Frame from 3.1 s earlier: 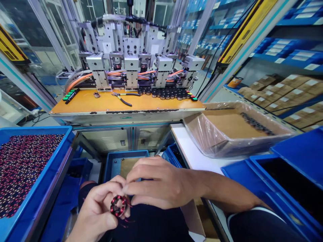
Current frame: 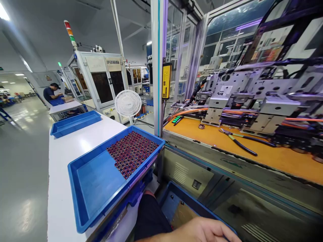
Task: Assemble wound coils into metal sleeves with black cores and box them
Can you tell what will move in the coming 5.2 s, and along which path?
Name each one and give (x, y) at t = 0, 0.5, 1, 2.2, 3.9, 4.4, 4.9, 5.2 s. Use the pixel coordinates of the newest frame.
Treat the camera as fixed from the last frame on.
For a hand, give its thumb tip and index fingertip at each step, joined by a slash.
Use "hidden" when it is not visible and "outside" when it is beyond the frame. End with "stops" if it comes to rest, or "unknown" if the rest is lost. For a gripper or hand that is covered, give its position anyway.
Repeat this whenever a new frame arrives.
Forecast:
red wound coil in metal sleeve: hidden outside outside (243, 233) (242, 222) (238, 222) (230, 222) (233, 225)

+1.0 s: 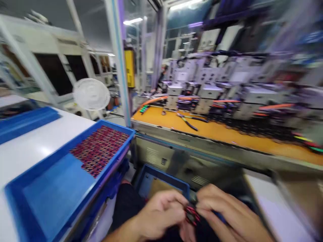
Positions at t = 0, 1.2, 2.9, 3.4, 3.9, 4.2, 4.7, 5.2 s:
red wound coil in metal sleeve: (191, 215) (184, 191) (184, 183) (182, 184) (178, 186) (180, 187) (177, 188) (168, 178)
left hand: (183, 213)/(188, 212) (176, 198)/(174, 190) unknown
right hand: (201, 203)/(199, 214) (200, 207)/(195, 200) (194, 183)/(188, 183) (189, 176)/(177, 174) (183, 187)/(179, 183) (183, 191)/(178, 181) (181, 188)/(184, 194) (187, 122)/(192, 114)

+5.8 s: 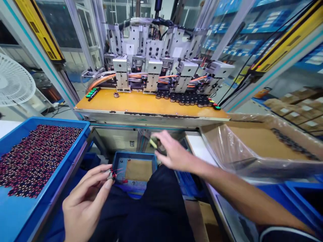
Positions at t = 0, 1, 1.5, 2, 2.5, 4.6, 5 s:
red wound coil in metal sleeve: (112, 175) (117, 177) (118, 176) (119, 179) (117, 184) (4, 198) hidden
cutting pliers with green and black handles: (154, 145) (141, 196) (144, 191) (150, 198) (142, 201) (137, 102) (139, 100)
left hand: (109, 181)/(110, 176) (114, 185)/(115, 180) (115, 183)/(117, 178) (116, 189)/(105, 186) (113, 196)/(103, 194) (7, 194)/(5, 193) (15, 158)/(6, 153)
right hand: (157, 152)/(151, 138) (148, 223)/(130, 201) (152, 214)/(147, 209) (160, 233)/(138, 189) (150, 240)/(127, 205) (139, 98)/(142, 97) (144, 99)/(147, 99)

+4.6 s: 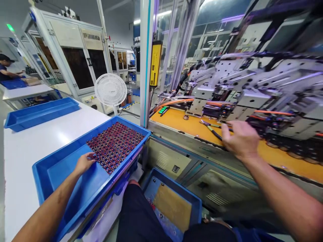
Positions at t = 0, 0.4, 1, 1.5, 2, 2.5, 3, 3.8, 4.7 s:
copper wound coil in metal sleeve: (186, 117) (186, 117) (185, 112) (187, 156) (206, 204) (209, 217) (212, 227) (210, 234) outside
cutting pliers with green and black handles: (214, 128) (215, 126) (217, 125) (221, 127) stops
left hand: (97, 156)/(96, 154) (116, 138)/(113, 133) (195, 108)/(189, 105) (207, 166)/(188, 144) (227, 224)/(216, 192) (216, 229)/(210, 199) (220, 237)/(221, 205) outside/(215, 223) outside/(228, 235)
right hand: (221, 126)/(223, 125) (225, 127)/(230, 128) (228, 126)/(231, 122) (240, 135)/(233, 142) outside/(249, 233) outside/(245, 232) outside/(245, 241) outside (235, 239)/(234, 238)

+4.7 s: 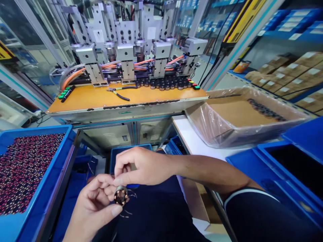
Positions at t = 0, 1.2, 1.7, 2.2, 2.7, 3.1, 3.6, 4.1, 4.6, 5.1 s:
copper wound coil in metal sleeve: (121, 196) (116, 201) (113, 206) (115, 199) (120, 191) (115, 197) (109, 195) (111, 213) (104, 213) (98, 203)
left hand: (121, 202)/(116, 184) (120, 213)/(115, 188) (112, 224)/(119, 200) (117, 215)/(121, 193) (120, 198)/(120, 191) (106, 230)/(98, 209) (113, 213)/(111, 195) (108, 215)/(118, 202) (82, 217)/(112, 193) (75, 237)/(85, 201)
right hand: (112, 187)/(117, 183) (122, 198)/(123, 201) (123, 208)/(119, 194) (121, 201)/(123, 194) (126, 193)/(126, 192) (125, 185)/(124, 191) (110, 195)/(114, 201) (111, 210)/(118, 210) (110, 201)/(114, 206) (114, 188)/(111, 196)

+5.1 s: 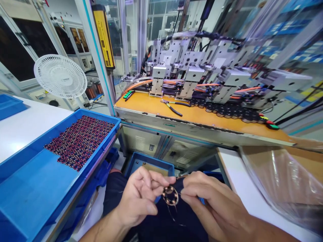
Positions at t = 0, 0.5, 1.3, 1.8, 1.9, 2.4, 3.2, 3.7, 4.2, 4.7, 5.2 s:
copper wound coil in metal sleeve: (171, 196) (169, 187) (166, 183) (177, 177) (171, 177) (177, 182) (175, 187) (161, 176) (144, 166) (155, 168) (154, 171)
cutting pliers with green and black handles: (173, 106) (173, 106) (173, 106) (173, 106) (173, 106) (173, 106) (173, 106) (171, 102) (175, 120) (174, 200) (170, 197)
left hand: (158, 213)/(152, 187) (168, 195)/(161, 185) (162, 190)/(158, 183) (157, 175)/(153, 165) (164, 187)/(162, 171) (168, 189)/(174, 180) (170, 192)/(176, 188) (157, 184)/(164, 181) (142, 174)/(144, 170) (152, 175)/(157, 171) (150, 178)/(156, 174)
right hand: (186, 191)/(182, 197) (183, 187)/(186, 195) (182, 197)/(168, 185) (180, 178)/(182, 173) (181, 183)/(178, 176) (188, 194)/(183, 191) (185, 190)/(186, 191) (175, 109)/(177, 100) (184, 130)/(178, 120) (189, 232)/(174, 186) (182, 225)/(168, 188)

